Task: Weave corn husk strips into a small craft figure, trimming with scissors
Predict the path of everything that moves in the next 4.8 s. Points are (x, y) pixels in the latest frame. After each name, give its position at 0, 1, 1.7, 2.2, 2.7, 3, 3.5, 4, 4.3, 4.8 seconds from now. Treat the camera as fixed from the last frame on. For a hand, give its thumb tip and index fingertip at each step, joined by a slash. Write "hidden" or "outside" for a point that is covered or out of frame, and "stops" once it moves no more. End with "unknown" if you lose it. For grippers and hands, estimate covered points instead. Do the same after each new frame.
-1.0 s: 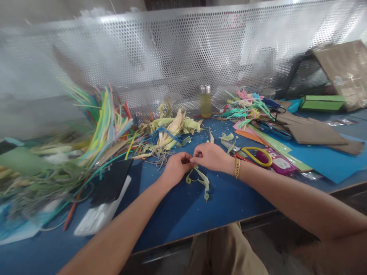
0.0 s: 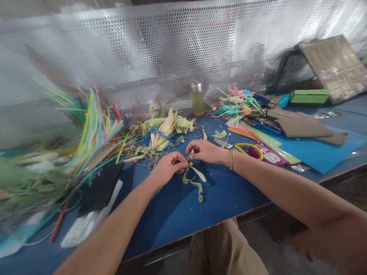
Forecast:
knotted green corn husk figure: (190, 165) (185, 167) (184, 164) (186, 162) (185, 165) (185, 171) (186, 170) stops
left hand: (190, 165)/(186, 165) (186, 163)/(181, 160) (182, 156)/(186, 156) (181, 157)/(184, 157) (181, 162)/(183, 163) (181, 168)/(183, 169) (178, 169)/(179, 171) (178, 171)/(179, 175) (183, 166)/(179, 168) (190, 163)/(185, 166)
right hand: (190, 158)/(188, 155) (188, 163)/(184, 157) (185, 157)/(183, 157) (188, 155)/(184, 153) (191, 158)/(190, 160) (194, 163)/(193, 165) (197, 159)/(195, 162) (198, 157)/(198, 159) (199, 156)/(199, 158) (198, 155)/(197, 157)

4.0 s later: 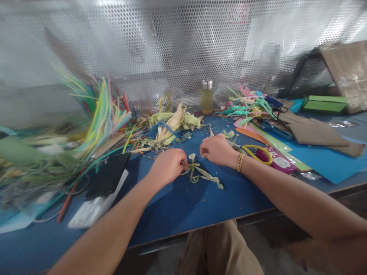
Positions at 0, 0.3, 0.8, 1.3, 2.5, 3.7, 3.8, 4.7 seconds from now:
knotted green corn husk figure: (193, 166) (194, 163) (194, 165) (194, 164) (192, 161) (192, 157) stops
left hand: (184, 166)/(185, 170) (189, 162)/(185, 164) (196, 159)/(192, 162) (197, 159)/(190, 161) (191, 156)/(192, 154) (189, 152)/(190, 147) stops
right hand: (204, 155)/(204, 157) (205, 154)/(205, 156) (204, 153)/(203, 154) (194, 153)/(193, 154) (196, 154)/(191, 152) (194, 152)/(192, 153) (195, 153)/(192, 153) (195, 151)/(195, 151)

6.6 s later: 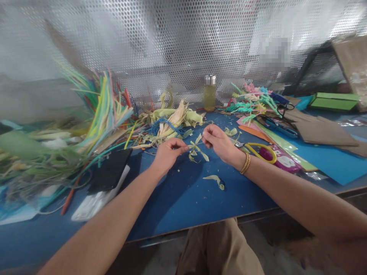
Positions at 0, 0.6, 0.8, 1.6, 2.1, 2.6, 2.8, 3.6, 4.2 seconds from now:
left hand: (192, 148)/(186, 149) (192, 152)/(186, 153) (193, 152)/(187, 154) (199, 152)/(198, 149) (195, 148)/(190, 149) (193, 148)/(189, 149) (195, 149)/(190, 149) (196, 149)/(191, 146) (194, 152)/(190, 147)
right hand: (202, 132)/(206, 137) (210, 132)/(211, 134) (209, 131)/(211, 133) (202, 131)/(208, 134) (195, 144)/(199, 134) (194, 149)/(194, 149) (196, 146)/(196, 149) (197, 145)/(196, 148) (197, 144)/(199, 147)

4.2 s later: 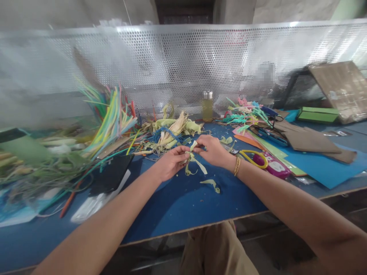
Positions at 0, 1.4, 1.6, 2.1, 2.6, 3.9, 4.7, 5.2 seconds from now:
knotted green corn husk figure: (192, 156) (187, 154) (188, 154) (187, 155) (185, 150) (188, 152) stops
red and yellow handled scissors: (249, 158) (249, 158) (249, 158) (241, 160) (241, 140) hidden (212, 150) (212, 149)
left hand: (192, 156)/(188, 152) (189, 152)/(184, 150) (188, 152)/(185, 150) (187, 150)/(183, 149) (184, 147)/(180, 146) (189, 148)/(183, 147) stops
right hand: (195, 149)/(197, 152) (200, 144)/(200, 142) (220, 143)/(223, 143) (248, 160)/(243, 153) (242, 138)/(232, 154) unknown

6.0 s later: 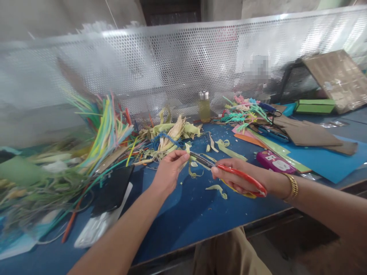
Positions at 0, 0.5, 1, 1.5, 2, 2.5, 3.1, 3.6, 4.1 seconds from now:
red and yellow handled scissors: (222, 170) (224, 168) (222, 169) (223, 168) (222, 167) (220, 168) (224, 159) (212, 150) (219, 162)
right hand: (209, 174)/(217, 181) (212, 172)/(216, 180) (206, 171)/(218, 180) (210, 169)/(219, 180) (209, 169)/(217, 180) (206, 169)/(219, 180) (211, 160)/(224, 170) (201, 158)/(204, 146) (216, 160)/(218, 155)

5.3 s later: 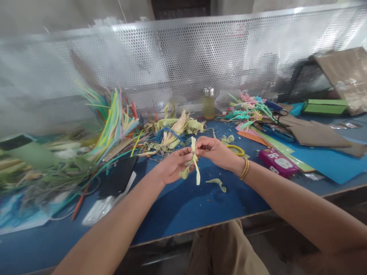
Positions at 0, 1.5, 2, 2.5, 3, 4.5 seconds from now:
knotted green corn husk figure: (194, 158) (194, 151) (190, 151) (185, 149) (183, 147) (186, 150)
red and yellow handled scissors: (234, 150) (234, 150) (234, 150) (221, 157) (218, 153) (213, 154)
left hand: (196, 156)/(195, 154) (195, 149)/(190, 146) (190, 146)/(187, 147) (187, 144)/(181, 144) (185, 142)/(180, 142) (188, 146)/(184, 146)
right hand: (193, 152)/(196, 154) (193, 149)/(195, 150) (207, 148)/(211, 147) (226, 158)/(223, 148) (216, 159)/(206, 146) (206, 163)/(212, 162)

